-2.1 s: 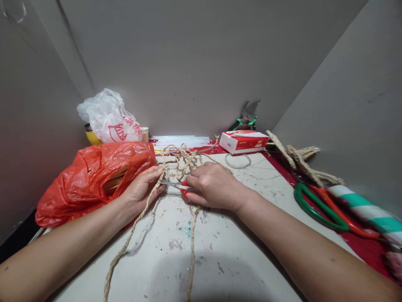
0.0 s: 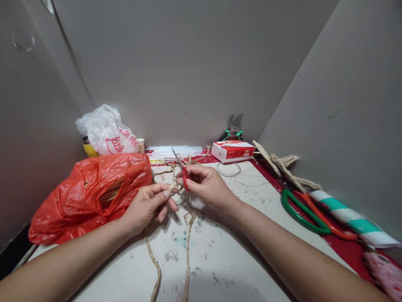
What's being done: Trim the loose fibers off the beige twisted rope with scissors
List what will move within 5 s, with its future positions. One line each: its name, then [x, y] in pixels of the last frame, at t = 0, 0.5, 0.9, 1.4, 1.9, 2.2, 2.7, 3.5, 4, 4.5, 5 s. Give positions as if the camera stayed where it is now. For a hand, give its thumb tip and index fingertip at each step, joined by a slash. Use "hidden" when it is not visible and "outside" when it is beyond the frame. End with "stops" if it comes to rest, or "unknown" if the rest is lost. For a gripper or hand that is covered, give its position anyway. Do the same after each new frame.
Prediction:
small red-handled scissors: [182, 169] [173, 186] [174, 185] [173, 186] [170, 189] [170, 187] [170, 189] [180, 171] [186, 168] [182, 171] [182, 171]
beige twisted rope: [172, 190] [158, 178] [158, 178] [156, 178] [156, 178] [156, 178] [156, 177] [163, 178] [175, 190] stops
left hand: [172, 191]/[176, 196] [160, 180]/[161, 178] [160, 180]/[160, 181] [159, 179]/[158, 182] [158, 179]/[156, 181] [157, 179]/[156, 180] [158, 180]/[157, 180] [160, 181]/[159, 180] [173, 198]/[172, 199] [172, 192]/[176, 195] [173, 191]/[173, 192]
right hand: [179, 181]/[183, 184] [180, 195]/[186, 189] [179, 193]/[187, 190] [178, 195]/[187, 193] [175, 198]/[186, 201] [174, 198]/[185, 205] [174, 198]/[182, 206] [173, 178]/[176, 191] [177, 175]/[180, 179] [173, 178]/[176, 185] [174, 178]/[178, 186]

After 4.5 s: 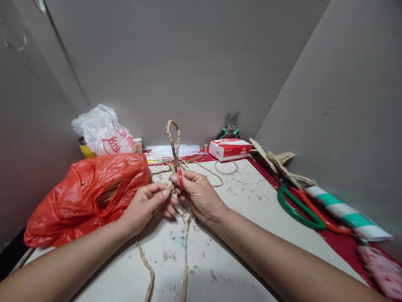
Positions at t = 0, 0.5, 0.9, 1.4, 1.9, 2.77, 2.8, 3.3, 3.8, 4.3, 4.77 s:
small red-handled scissors: [179, 170] [179, 170] [178, 175] [172, 185] [174, 187] [176, 185] [176, 185] [175, 185] [180, 171] [191, 161] [226, 138]
beige twisted rope: [173, 190] [171, 189] [160, 178] [157, 181] [159, 182] [160, 182] [160, 182] [160, 182] [161, 181] [163, 184] [164, 184]
left hand: [170, 192]/[173, 195] [170, 191]/[170, 192] [162, 184]/[162, 179] [162, 184]/[161, 180] [164, 186]/[161, 181] [164, 186]/[162, 181] [164, 186]/[162, 181] [164, 186]/[162, 178] [163, 187]/[164, 179] [162, 191]/[164, 185] [163, 182]/[166, 191]
right hand: [170, 177]/[174, 185] [171, 177]/[176, 185] [176, 184]/[183, 190] [178, 194]/[185, 190] [182, 193]/[188, 190] [182, 192]/[189, 189] [181, 192]/[189, 189] [181, 192]/[189, 191] [176, 180]/[179, 189] [182, 167]/[186, 171] [215, 141]/[216, 146]

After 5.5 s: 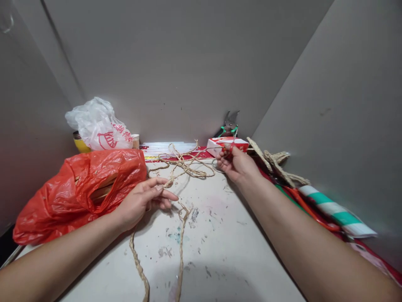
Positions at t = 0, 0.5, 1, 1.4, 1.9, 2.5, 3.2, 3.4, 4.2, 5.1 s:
small red-handled scissors: [232, 144] [195, 157] [166, 184] [166, 188] [167, 187] [167, 186] [167, 179] [177, 168] stops
beige twisted rope: [168, 183] [149, 176] [151, 178] [152, 179] [152, 178] [154, 178] [155, 177] [160, 176] [170, 183] [168, 190]
left hand: [165, 187]/[168, 187] [149, 177]/[151, 177] [155, 179]/[154, 178] [156, 179]/[155, 179] [156, 178]/[155, 178] [157, 179]/[156, 179] [156, 179]/[156, 177] [159, 181]/[161, 175] [169, 189]/[174, 191] [170, 192]/[173, 196]
right hand: [223, 143]/[224, 150] [195, 161]/[198, 166] [172, 192]/[181, 191] [170, 195]/[181, 198] [172, 195]/[181, 199] [173, 193]/[182, 198] [172, 186]/[182, 198] [170, 172]/[173, 186] [170, 173]/[176, 181] [170, 176]/[172, 182]

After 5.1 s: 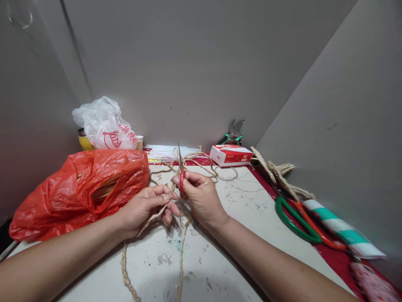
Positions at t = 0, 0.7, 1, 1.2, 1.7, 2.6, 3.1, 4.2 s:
small red-handled scissors: [182, 171] [189, 169] [179, 180] [180, 187] [176, 187] [193, 163] [181, 173] [174, 182]
beige twisted rope: [171, 194] [170, 183] [165, 184] [162, 182] [161, 182] [180, 194] [172, 191] [158, 180]
left hand: [173, 196]/[176, 200] [171, 192]/[177, 191] [169, 187]/[172, 183] [167, 185]/[163, 180] [163, 184]/[162, 178] [178, 204]/[179, 198] [172, 194]/[171, 197] [162, 180]/[161, 178]
right hand: [174, 179]/[175, 186] [179, 173]/[185, 187] [175, 191]/[188, 197] [183, 196]/[192, 197] [182, 196]/[188, 197] [183, 170]/[191, 183] [176, 181]/[182, 191] [179, 191]/[186, 188]

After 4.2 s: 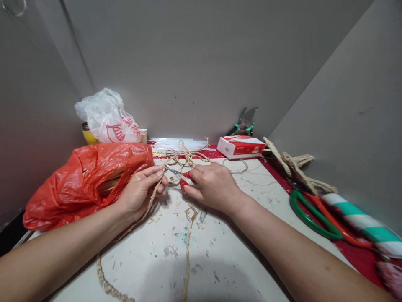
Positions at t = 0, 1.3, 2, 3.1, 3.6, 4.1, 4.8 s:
small red-handled scissors: [179, 175] [175, 180] [177, 178] [178, 180] [178, 182] [180, 179] [193, 161]
beige twisted rope: [162, 173] [158, 172] [161, 173] [161, 174] [161, 176] [160, 175] [183, 185]
left hand: [166, 173]/[165, 171] [164, 172]/[159, 171] [164, 174]/[160, 171] [163, 175]/[164, 173] [162, 176]/[168, 170] [161, 174]/[167, 169] [182, 197]/[186, 191]
right hand: [185, 185]/[191, 181] [180, 188]/[188, 189] [182, 185]/[189, 187] [183, 189]/[193, 188] [185, 192]/[192, 188] [185, 184]/[193, 186] [183, 166]/[190, 177]

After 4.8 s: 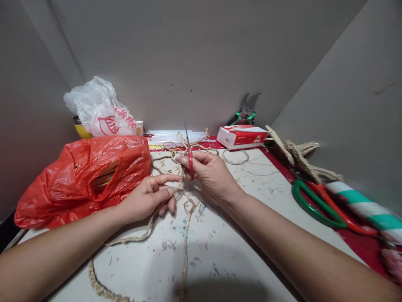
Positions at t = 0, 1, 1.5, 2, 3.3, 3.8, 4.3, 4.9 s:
small red-handled scissors: [190, 153] [185, 157] [180, 171] [179, 172] [182, 168] [183, 167] [188, 152] [188, 152]
beige twisted rope: [180, 178] [172, 177] [160, 173] [161, 173] [161, 169] [161, 169] [162, 169] [174, 174]
left hand: [179, 190]/[183, 184] [174, 181]/[172, 179] [164, 171]/[163, 169] [166, 172]/[164, 170] [161, 174]/[168, 167] [160, 173]/[167, 164] [163, 173]/[170, 165] [175, 180]/[180, 178]
right hand: [180, 158]/[187, 170] [177, 165]/[190, 176] [186, 182]/[195, 179] [185, 182]/[194, 178] [188, 175]/[196, 176] [188, 176]/[196, 177] [187, 164]/[199, 176] [177, 161]/[184, 173]

